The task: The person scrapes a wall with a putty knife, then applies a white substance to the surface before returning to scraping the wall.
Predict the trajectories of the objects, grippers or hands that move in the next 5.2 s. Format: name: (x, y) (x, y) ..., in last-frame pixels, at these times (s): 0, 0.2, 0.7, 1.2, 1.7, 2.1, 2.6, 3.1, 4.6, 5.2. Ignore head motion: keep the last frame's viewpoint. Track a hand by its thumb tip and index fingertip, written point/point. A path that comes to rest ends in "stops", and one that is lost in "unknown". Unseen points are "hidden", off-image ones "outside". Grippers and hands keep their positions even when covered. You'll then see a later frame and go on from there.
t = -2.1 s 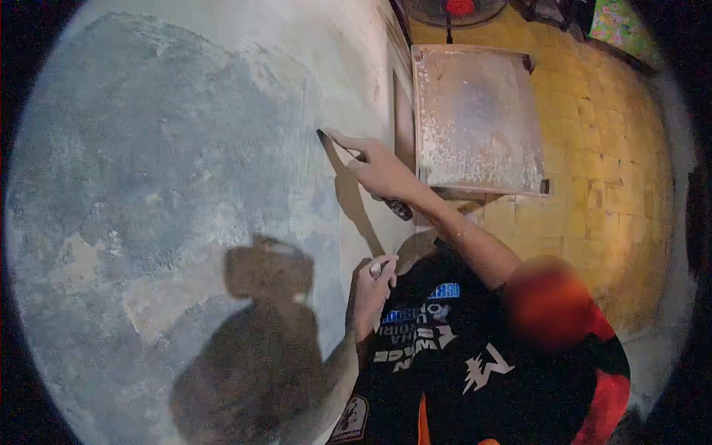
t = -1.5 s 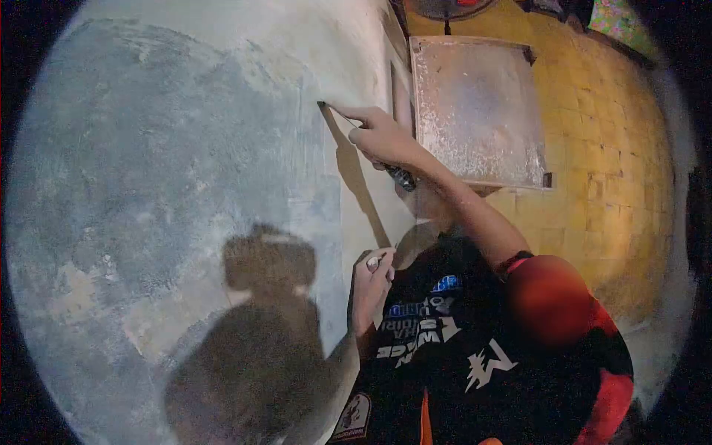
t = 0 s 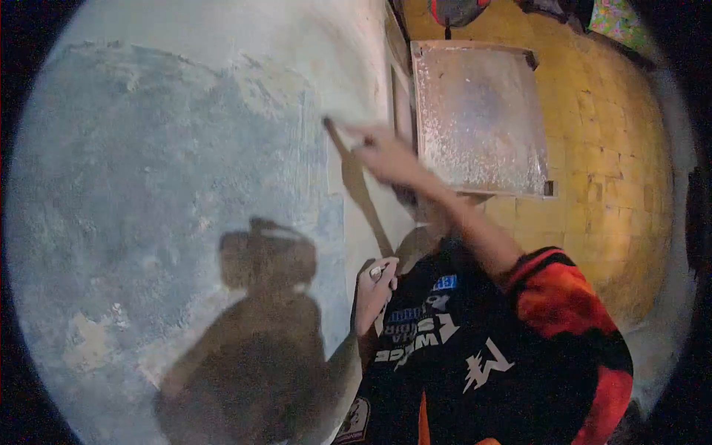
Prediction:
putty knife with dark handle: (373, 159) (368, 146) (369, 194) (409, 260) (370, 252) (370, 233) (369, 220) (367, 201) (370, 216) (374, 191)
folded piece of sandpaper: (378, 271) (380, 264) (386, 266) (382, 298) (376, 315) (377, 312) (376, 314) (378, 307) stops
left hand: (392, 266)/(397, 265) (395, 259)/(398, 259) (403, 260)/(405, 258) (398, 293)/(403, 293) (388, 313)/(394, 313) (392, 310)/(397, 310) (390, 309)/(397, 312) (391, 308)/(396, 309) (391, 299)/(396, 296) (389, 296)/(394, 294)
right hand: (359, 140)/(333, 107) (357, 142)/(332, 112) (360, 194)/(331, 151) (401, 265)/(372, 242) (360, 244)/(331, 207) (362, 228)/(335, 191) (363, 217)/(337, 184) (363, 201)/(337, 165) (363, 215)/(336, 184) (364, 184)/(340, 151)

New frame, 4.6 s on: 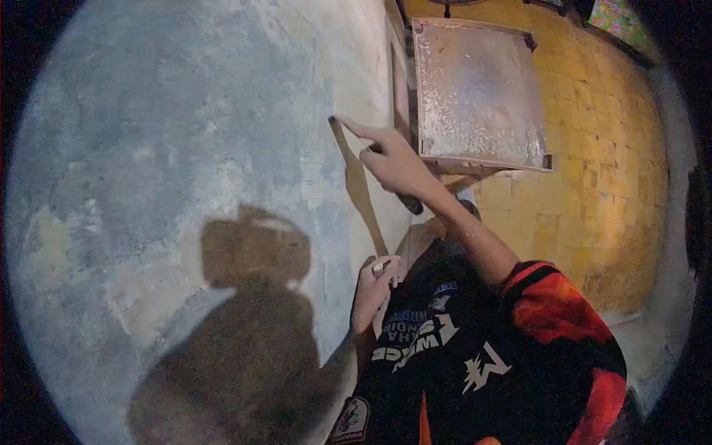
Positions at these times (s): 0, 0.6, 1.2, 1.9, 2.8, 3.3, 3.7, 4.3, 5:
putty knife with dark handle: (376, 161) (380, 137) (379, 131) (523, 181) (414, 112) (379, 111) (378, 113) (373, 87) (373, 87)
folded piece of sandpaper: (379, 267) (379, 269) (386, 264) (450, 236) (445, 165) (385, 216) (375, 225) stops
left hand: (395, 261)/(399, 260) (391, 261)/(396, 260) (403, 257)/(406, 255) (465, 227)/(467, 226) (464, 154)/(468, 164) (401, 200)/(405, 198) (390, 215)/(395, 211) stops
right hand: (369, 160)/(340, 129) (370, 129)/(346, 97) (368, 122)/(342, 91) (520, 188)/(512, 173) (399, 121)/(371, 88) (367, 105)/(338, 73) (365, 96)/(336, 67) (367, 87)/(339, 52) (370, 79)/(340, 52)

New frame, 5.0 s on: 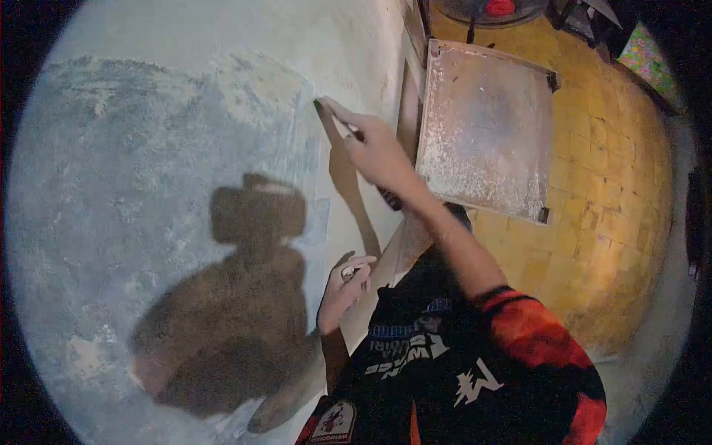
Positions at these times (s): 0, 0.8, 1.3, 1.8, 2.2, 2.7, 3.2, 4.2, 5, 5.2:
putty knife with dark handle: (359, 149) (363, 158) (357, 162) (358, 169) (360, 150) (354, 158) (405, 236) (402, 239) (363, 243) (362, 239)
folded piece of sandpaper: (349, 273) (349, 272) (350, 274) (347, 278) (349, 276) (348, 276) (418, 288) (449, 248) (405, 228) (405, 233)
left hand: (366, 269)/(372, 264) (367, 268)/(372, 263) (367, 271)/(371, 266) (366, 272)/(370, 266) (365, 270)/(369, 266) (362, 266)/(366, 260) (404, 257)/(418, 246) (424, 229)/(420, 228) (409, 235)/(400, 233) (403, 237)/(392, 232)
right hand: (356, 142)/(329, 104) (358, 149)/(332, 109) (348, 156)/(330, 114) (344, 130)/(328, 104) (354, 150)/(330, 112) (341, 146)/(324, 107) (390, 237)/(387, 207) (447, 264)/(433, 247) (429, 219)/(422, 206) (430, 243)/(412, 227)

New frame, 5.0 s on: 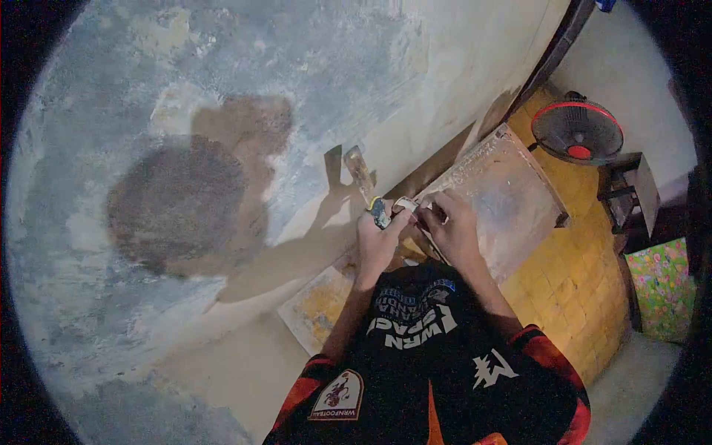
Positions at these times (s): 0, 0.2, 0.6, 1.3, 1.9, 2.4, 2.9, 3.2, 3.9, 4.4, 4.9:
putty knife with dark handle: (370, 195) (370, 193) (364, 194) (327, 237) (318, 249) (316, 256) (321, 250) (322, 249) (321, 245) stops
folded piece of sandpaper: (407, 207) (403, 211) (397, 209) (422, 65) (339, 145) (360, 132) (361, 136) (415, 97) (355, 142) (378, 126) (351, 148)
left hand: (406, 213)/(400, 209) (399, 213)/(392, 206) (396, 216)/(389, 206) (353, 242)/(351, 239) (343, 257)/(342, 257) (340, 262)/(339, 265) (342, 259)/(339, 263) (342, 258)/(339, 265) (343, 254)/(339, 261) (344, 251)/(337, 262) (340, 253)/(332, 264)
right hand: (428, 213)/(430, 201) (415, 229)/(413, 209) (408, 234)/(403, 211) (411, 63)/(410, 71) (358, 130)/(357, 129) (392, 119)/(389, 115) (365, 142)/(364, 139) (377, 117)/(377, 111) (376, 138)/(371, 131) (386, 128)/(378, 127) (360, 136)/(363, 132)

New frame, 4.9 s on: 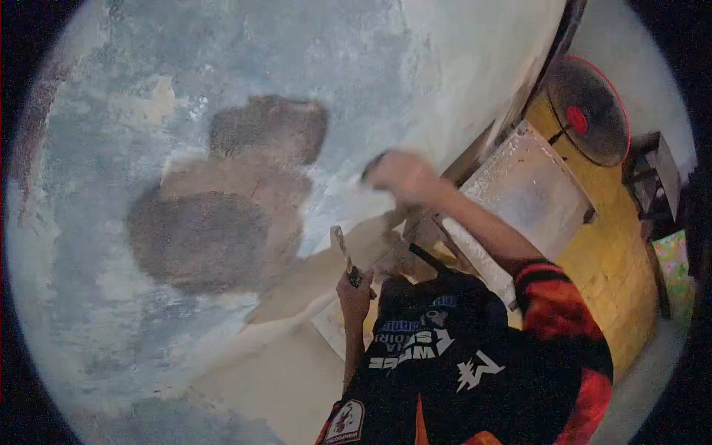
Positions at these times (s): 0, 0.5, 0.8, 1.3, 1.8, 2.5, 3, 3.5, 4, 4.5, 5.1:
putty knife with dark handle: (348, 263) (358, 262) (337, 271) (341, 276) (394, 267) (403, 278) (395, 289) (346, 300) (303, 299) (312, 292) (312, 290)
folded piece of sandpaper: (373, 169) (357, 178) (365, 168) (402, 255) (418, 270) (360, 278) (342, 289) (334, 314) (300, 325) (305, 318) (311, 317)
left hand: (370, 273)/(363, 284) (381, 275)/(373, 284) (354, 283)/(355, 297) (357, 277)/(367, 274) (407, 283)/(409, 283) (363, 280)/(365, 284) (346, 296)/(344, 279) (336, 326)/(347, 308) (304, 330)/(309, 327) (315, 321)/(318, 316) (319, 322)/(323, 314)
right hand: (380, 156)/(382, 151) (379, 161)/(375, 157) (373, 180)/(363, 179) (399, 256)/(394, 247) (425, 269)/(424, 252) (399, 272)/(408, 242) (386, 284)/(391, 251) (333, 295)/(343, 264) (296, 299)/(302, 275) (304, 291)/(311, 267) (308, 289)/(312, 264)

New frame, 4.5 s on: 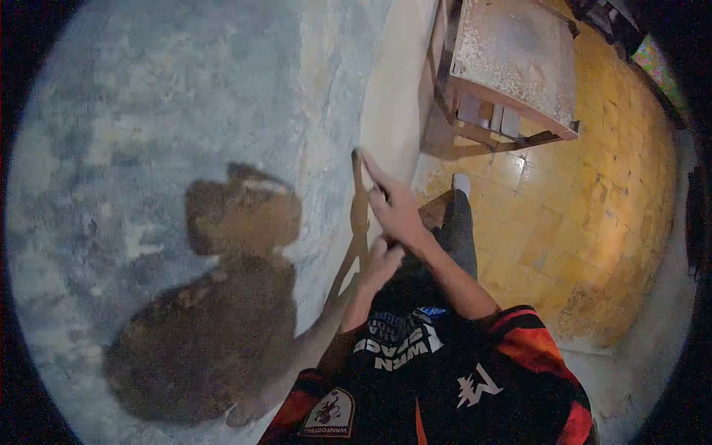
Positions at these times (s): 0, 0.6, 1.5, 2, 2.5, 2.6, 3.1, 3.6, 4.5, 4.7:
putty knife with dark handle: (383, 196) (381, 194) (387, 180) (391, 172) (391, 169) (393, 155) (394, 153) (397, 148) (393, 156) (399, 147)
folded piece of sandpaper: (390, 245) (395, 243) (399, 232) (402, 226) (404, 223) (403, 210) (404, 210) (408, 205) (408, 220) (413, 204)
left hand: (407, 238)/(404, 235) (410, 240)/(407, 231) (417, 233)/(413, 226) (419, 226)/(413, 216) (419, 219)/(416, 212) (416, 216)/(414, 207) (418, 212)/(419, 208) (424, 215)/(423, 203) (422, 215)/(418, 205) (429, 207)/(427, 195)
right hand: (375, 193)/(365, 154) (379, 181)/(366, 145) (382, 176)/(368, 133) (384, 165)/(372, 120) (387, 161)/(372, 115) (387, 155)/(375, 109) (389, 153)/(375, 114) (393, 147)/(376, 104) (391, 135)/(378, 88) (391, 136)/(376, 91)

